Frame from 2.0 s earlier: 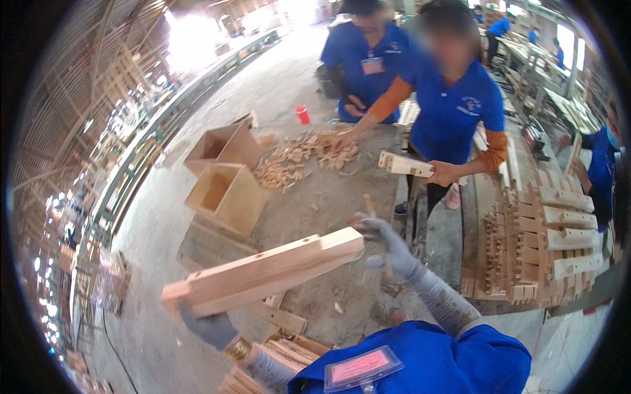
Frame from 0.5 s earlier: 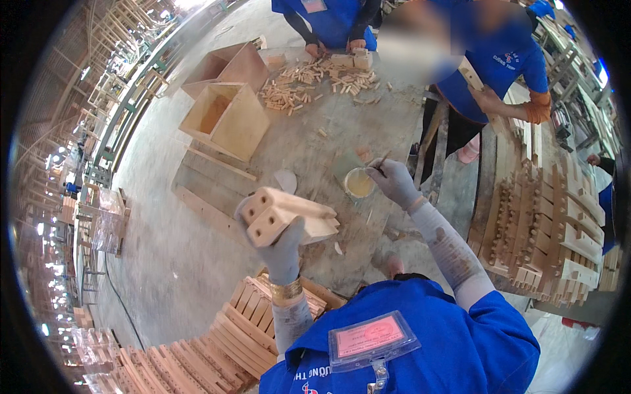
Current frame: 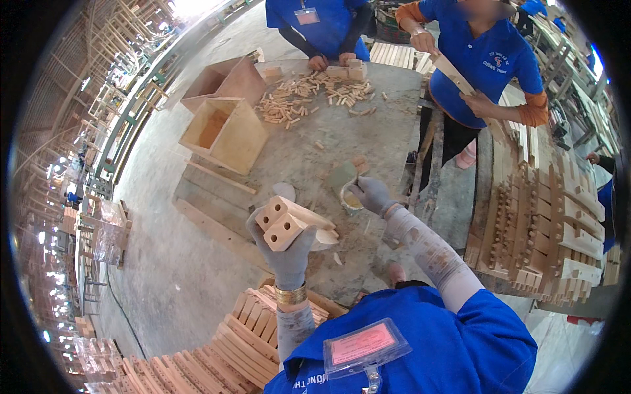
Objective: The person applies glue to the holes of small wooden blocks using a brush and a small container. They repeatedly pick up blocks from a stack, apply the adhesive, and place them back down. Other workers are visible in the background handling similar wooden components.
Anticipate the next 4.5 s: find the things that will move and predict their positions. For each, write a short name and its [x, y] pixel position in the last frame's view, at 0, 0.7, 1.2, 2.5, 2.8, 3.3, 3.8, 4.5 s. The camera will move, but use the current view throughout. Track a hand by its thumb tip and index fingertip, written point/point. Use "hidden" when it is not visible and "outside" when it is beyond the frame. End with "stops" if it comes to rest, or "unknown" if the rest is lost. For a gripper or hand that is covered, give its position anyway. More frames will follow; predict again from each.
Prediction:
thin wooden glue brush: [356, 185] [382, 177] [337, 130] [358, 185] [359, 181] [381, 131] [286, 140] [297, 123]
pair of curved wooden blocks with drilled ends: [293, 225] [291, 223] [305, 209] [289, 209] [286, 209] [290, 203] [303, 199] [301, 198]
left hand: [313, 227]/[265, 209] [321, 226]/[273, 211] [338, 216]/[292, 198] [322, 210]/[274, 196] [319, 211]/[272, 196] [325, 208]/[277, 192] [332, 203]/[289, 189] [327, 201]/[284, 189]
right hand: [349, 188]/[354, 187] [378, 175]/[373, 176] [308, 155]/[313, 151] [351, 191]/[358, 191] [350, 187]/[356, 186] [374, 127]/[369, 130] [268, 172]/[274, 166] [272, 151]/[283, 148]

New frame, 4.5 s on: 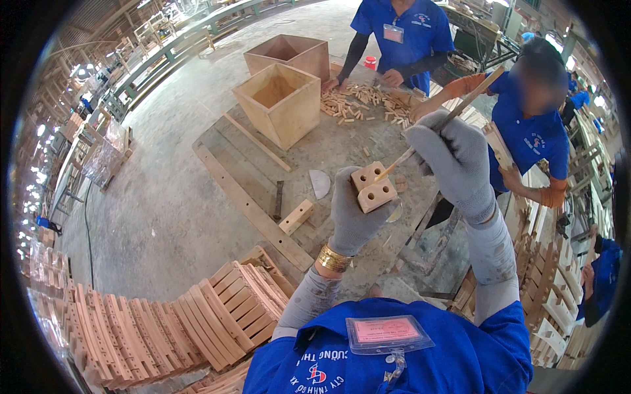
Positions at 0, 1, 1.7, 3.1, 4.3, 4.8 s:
thin wooden glue brush: [439, 125] [456, 138] [395, 191] [437, 153] [450, 166] [334, 240]
pair of curved wooden blocks with drilled ends: [374, 187] [367, 187] [360, 189] [364, 184] [377, 134] [405, 74]
left hand: [394, 199]/[363, 173] [392, 200]/[360, 175] [386, 204]/[351, 175] [390, 199]/[359, 170] [345, 123]/[337, 123] [220, 301]/[209, 310]
right hand: [410, 135]/[412, 137] [441, 134]/[435, 138] [385, 199]/[390, 200] [435, 143]/[430, 144] [450, 186]/[447, 176] [308, 236]/[302, 228]

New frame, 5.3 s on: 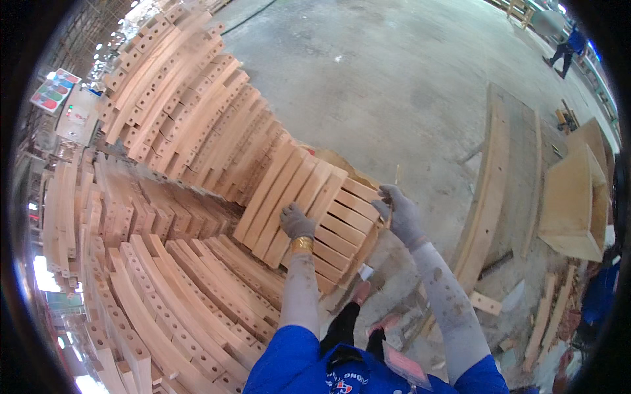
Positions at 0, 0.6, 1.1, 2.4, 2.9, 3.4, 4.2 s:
thin wooden glue brush: [394, 197] [340, 167] [341, 173] outside [483, 380] outside hidden
pair of curved wooden blocks with drilled ends: [311, 212] [310, 209] [317, 214] [527, 356] [513, 359] [525, 383] outside
left hand: [312, 217]/[290, 205] [316, 213]/[296, 205] [321, 211]/[312, 202] [503, 367]/[531, 311] [489, 364]/[524, 335] [502, 384]/[541, 354] outside/[540, 370]
right hand: [374, 206]/[382, 189] [317, 173]/[331, 164] [322, 183]/[335, 173] [491, 391]/[492, 389] [485, 376]/[479, 376] outside unknown

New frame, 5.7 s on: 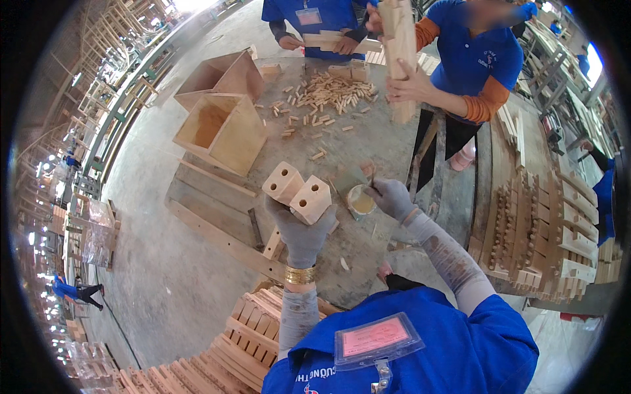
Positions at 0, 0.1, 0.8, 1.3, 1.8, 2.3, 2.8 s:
thin wooden glue brush: [372, 183] [368, 191] [384, 174] [389, 115] [349, 139] [360, 85] [307, 114]
pair of curved wooden blocks with drilled ends: [298, 193] [300, 193] [302, 193] [317, 182] [320, 182] stops
left hand: [330, 208]/[276, 186] [331, 208]/[278, 186] [336, 206]/[281, 183] [347, 199]/[294, 174] [348, 198]/[295, 173] stops
right hand: [367, 194]/[374, 193] [361, 194]/[368, 192] [377, 175]/[378, 180] [353, 142]/[355, 136] [323, 175]/[330, 162] [330, 106]/[335, 108] [294, 134]/[312, 130]

